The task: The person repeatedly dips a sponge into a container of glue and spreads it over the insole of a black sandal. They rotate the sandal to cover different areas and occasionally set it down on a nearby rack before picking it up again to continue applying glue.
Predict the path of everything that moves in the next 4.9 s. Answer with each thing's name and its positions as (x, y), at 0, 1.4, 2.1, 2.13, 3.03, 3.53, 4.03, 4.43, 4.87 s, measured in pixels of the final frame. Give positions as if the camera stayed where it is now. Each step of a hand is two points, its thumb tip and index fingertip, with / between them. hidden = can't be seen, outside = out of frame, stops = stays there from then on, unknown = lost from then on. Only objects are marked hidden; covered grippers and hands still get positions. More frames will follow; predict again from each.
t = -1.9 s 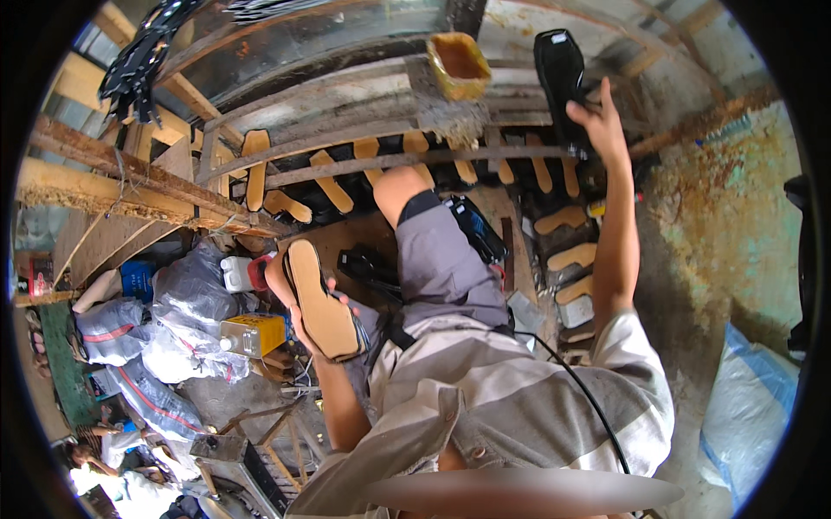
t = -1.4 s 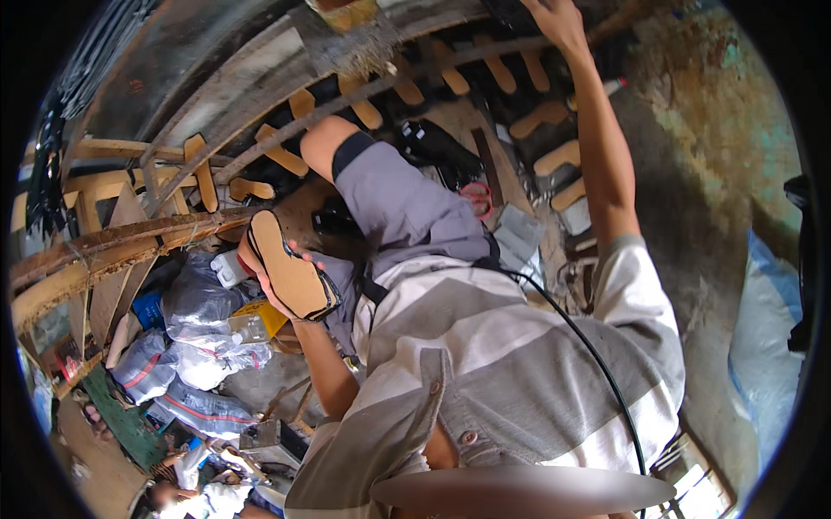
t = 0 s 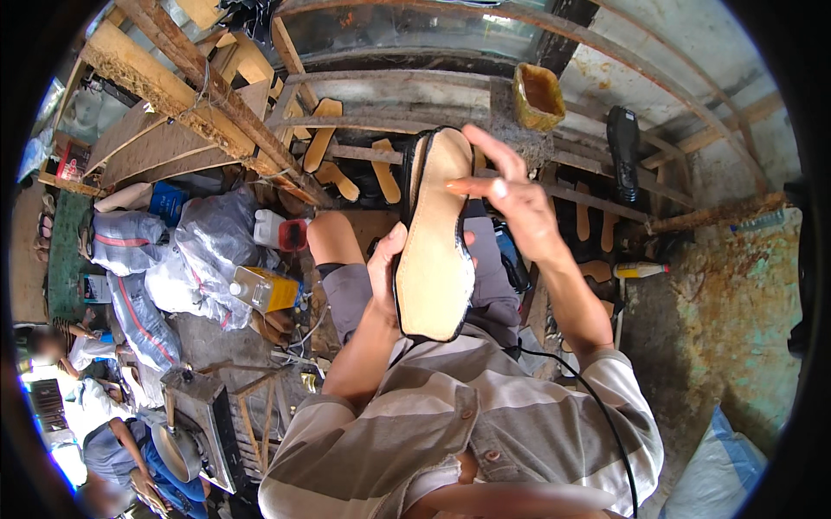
black sandal with tan insole: (436, 236) (424, 251) (464, 257) (460, 255) (439, 243) (432, 260) (414, 219) (406, 223) (420, 253)
left hand: (393, 227)/(451, 215) (396, 236)/(440, 223) (414, 285)/(481, 257) (417, 281)/(473, 244) (401, 212)/(445, 191) (398, 208)/(460, 207) (364, 173)/(424, 160) (364, 181)/(422, 173) (388, 205)/(439, 197)
right hand: (492, 188)/(454, 189) (446, 190)/(433, 168) (507, 142)/(492, 105) (511, 118)/(507, 94) (444, 234)/(439, 173) (471, 232)/(440, 217) (443, 279)/(419, 260) (463, 285)/(431, 278) (440, 220)/(423, 194)

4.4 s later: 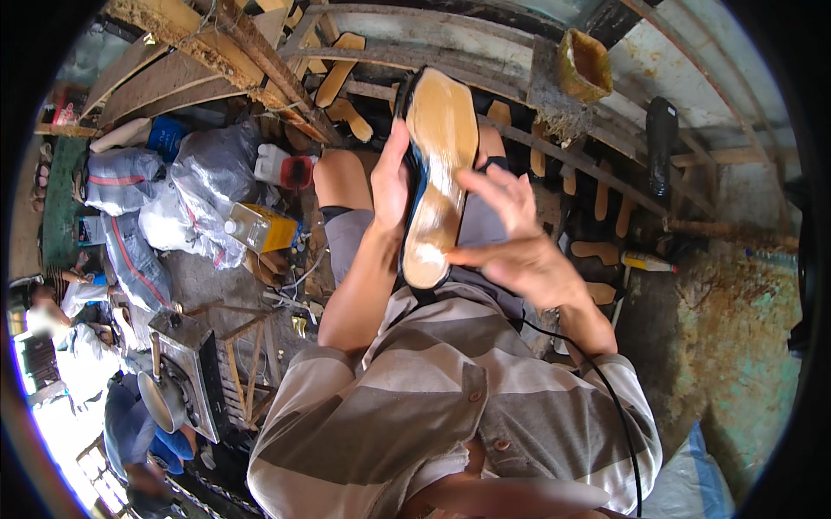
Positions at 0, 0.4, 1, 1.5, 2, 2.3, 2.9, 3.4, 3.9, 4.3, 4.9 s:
black sandal with tan insole: (438, 175) (462, 217) (446, 207) (337, 173) (393, 62) (388, 59) (398, 67) stops
black sandal with tan insole: hidden hidden hidden hidden (282, 232) (289, 241) (322, 229) (411, 188) (444, 184) (450, 185) (463, 213)
left hand: (388, 120)/(457, 121) (414, 150)/(471, 150) (399, 127)/(462, 131) (325, 167)/(348, 140) (236, 241)/(250, 208) (244, 244)/(263, 214) (275, 225)/(299, 195) (350, 152)/(421, 126) (385, 136)/(460, 125) (392, 134)/(470, 127) (421, 146)/(498, 146)
right hand: (491, 256)/(454, 241) (471, 176)/(454, 144) (479, 176)/(457, 148) (402, 250)/(424, 157) (382, 107)/(425, 78) (370, 99)/(410, 79) (398, 129)/(386, 103) (580, 52)/(594, 62) (642, 77)/(606, 83) (649, 140)/(582, 99) (489, 183)/(489, 120)

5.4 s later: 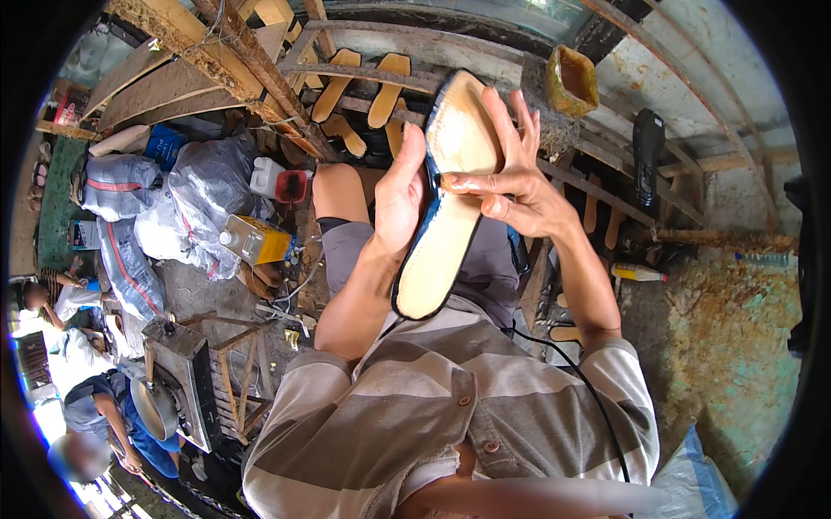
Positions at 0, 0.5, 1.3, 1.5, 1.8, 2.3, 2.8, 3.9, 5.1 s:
black sandal with tan insole: (448, 197) (427, 160) (413, 186) (368, 224) (442, 222) (424, 201) (458, 219) (401, 249) (445, 95)
left hand: (401, 126)/(464, 118) (359, 102)/(428, 92) (347, 147)/(408, 124) (319, 171)/(380, 128) (401, 199)/(475, 191) (381, 177)/(448, 170) (411, 186)/(476, 180) (407, 197)/(434, 189) (263, 235)/(291, 216)
right hand: (480, 216)/(449, 181) (434, 283)/(423, 221) (453, 254)/(447, 186) (456, 232)/(482, 155) (562, 102)/(555, 69) (612, 92)/(587, 104) (513, 164)/(492, 134) (454, 251)/(419, 217) (382, 89)/(414, 75)

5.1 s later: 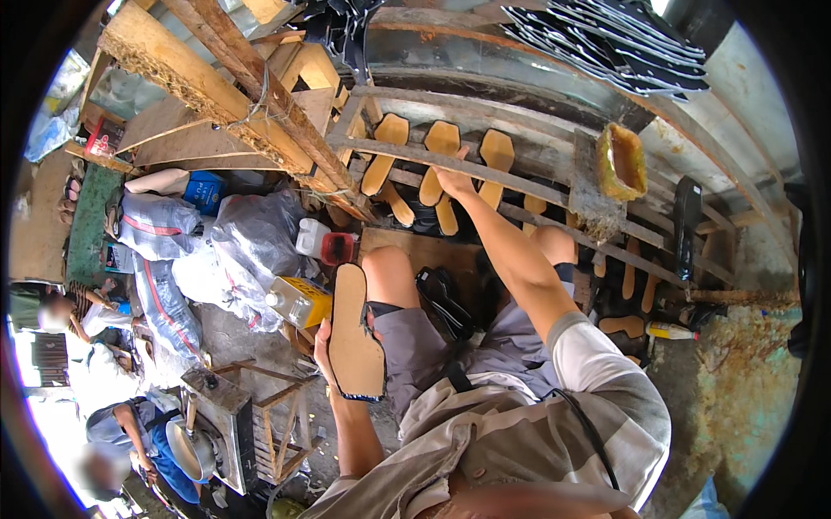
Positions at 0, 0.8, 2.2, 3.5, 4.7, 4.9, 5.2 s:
black sandal with tan insole: (439, 158) (439, 158) (439, 158) (439, 158) (435, 157) (412, 151) (393, 154)
black sandal with tan insole: (355, 332) (362, 327) (477, 315) (464, 318) (466, 310) stops
left hand: (322, 323)/(349, 304) (330, 319)/(361, 301) (392, 184)/(370, 150) (278, 159)/(264, 131) (440, 201)/(412, 184) (414, 197)/(395, 184) (384, 189)/(360, 181)
right hand: (432, 161)/(462, 144) (467, 182)/(503, 151) (505, 341)/(522, 269) (495, 343)/(506, 274) (495, 337)/(508, 268) stops

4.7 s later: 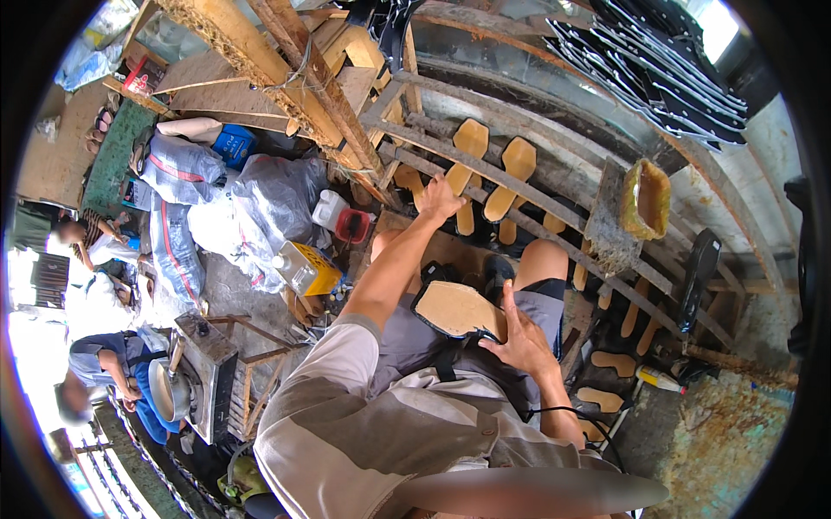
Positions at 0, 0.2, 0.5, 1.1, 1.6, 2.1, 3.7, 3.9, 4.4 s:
black sandal with tan insole: (465, 156) (443, 145) (424, 145) stops
black sandal with tan insole: (510, 178) (510, 178) (510, 178) (510, 178) (510, 178) (510, 178) (481, 159) (468, 153) (462, 157)
black sandal with tan insole: (462, 311) (464, 310) (464, 311) (462, 312) (460, 313) (461, 311) (469, 312) (468, 309) (497, 290)
black sandal with tan insole: hidden hidden hidden (273, 139) (310, 153) (322, 150) hidden hidden hidden
left hand: (462, 199)/(438, 177) (436, 190)/(420, 174) (408, 176)/(387, 164) (269, 183)/(271, 176) (301, 183)/(302, 181) (316, 161)/(317, 157) (500, 179)/(473, 148) (480, 168)/(451, 141) (479, 165)/(458, 140)
right hand: (485, 344)/(512, 279) (485, 344)/(514, 279) (486, 342)/(513, 277) (484, 341)/(509, 279) (484, 343)/(506, 279) (485, 342)/(508, 280) (489, 343)/(520, 283) (488, 343)/(519, 282) (509, 331)/(560, 271)

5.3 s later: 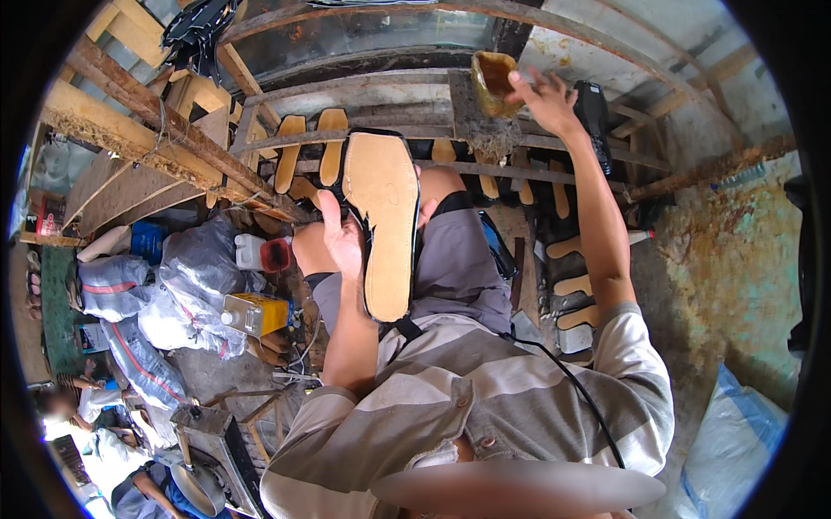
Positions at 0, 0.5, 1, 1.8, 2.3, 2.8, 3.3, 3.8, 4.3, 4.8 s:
black sandal with tan insole: (384, 223) (411, 230) (428, 252) (402, 217) (391, 240) (408, 248) (398, 223) (417, 237) (396, 220) (418, 236)
left hand: (317, 195)/(380, 157) (365, 191)/(398, 160) (388, 197)/(431, 167) (348, 177)/(398, 153) (348, 198)/(394, 179) (373, 195)/(410, 172) (353, 177)/(376, 157) (363, 195)/(440, 187) (355, 203)/(391, 171) (384, 226)/(408, 174)
right hand: (512, 80)/(511, 93) (563, 151)/(513, 146) (447, 224)/(420, 201) (494, 306)/(453, 266) (580, 147)/(507, 166) (421, 230)/(409, 191) (408, 314)/(392, 274) (476, 119)/(476, 87) (531, 88)/(518, 91) (427, 213)/(428, 158)

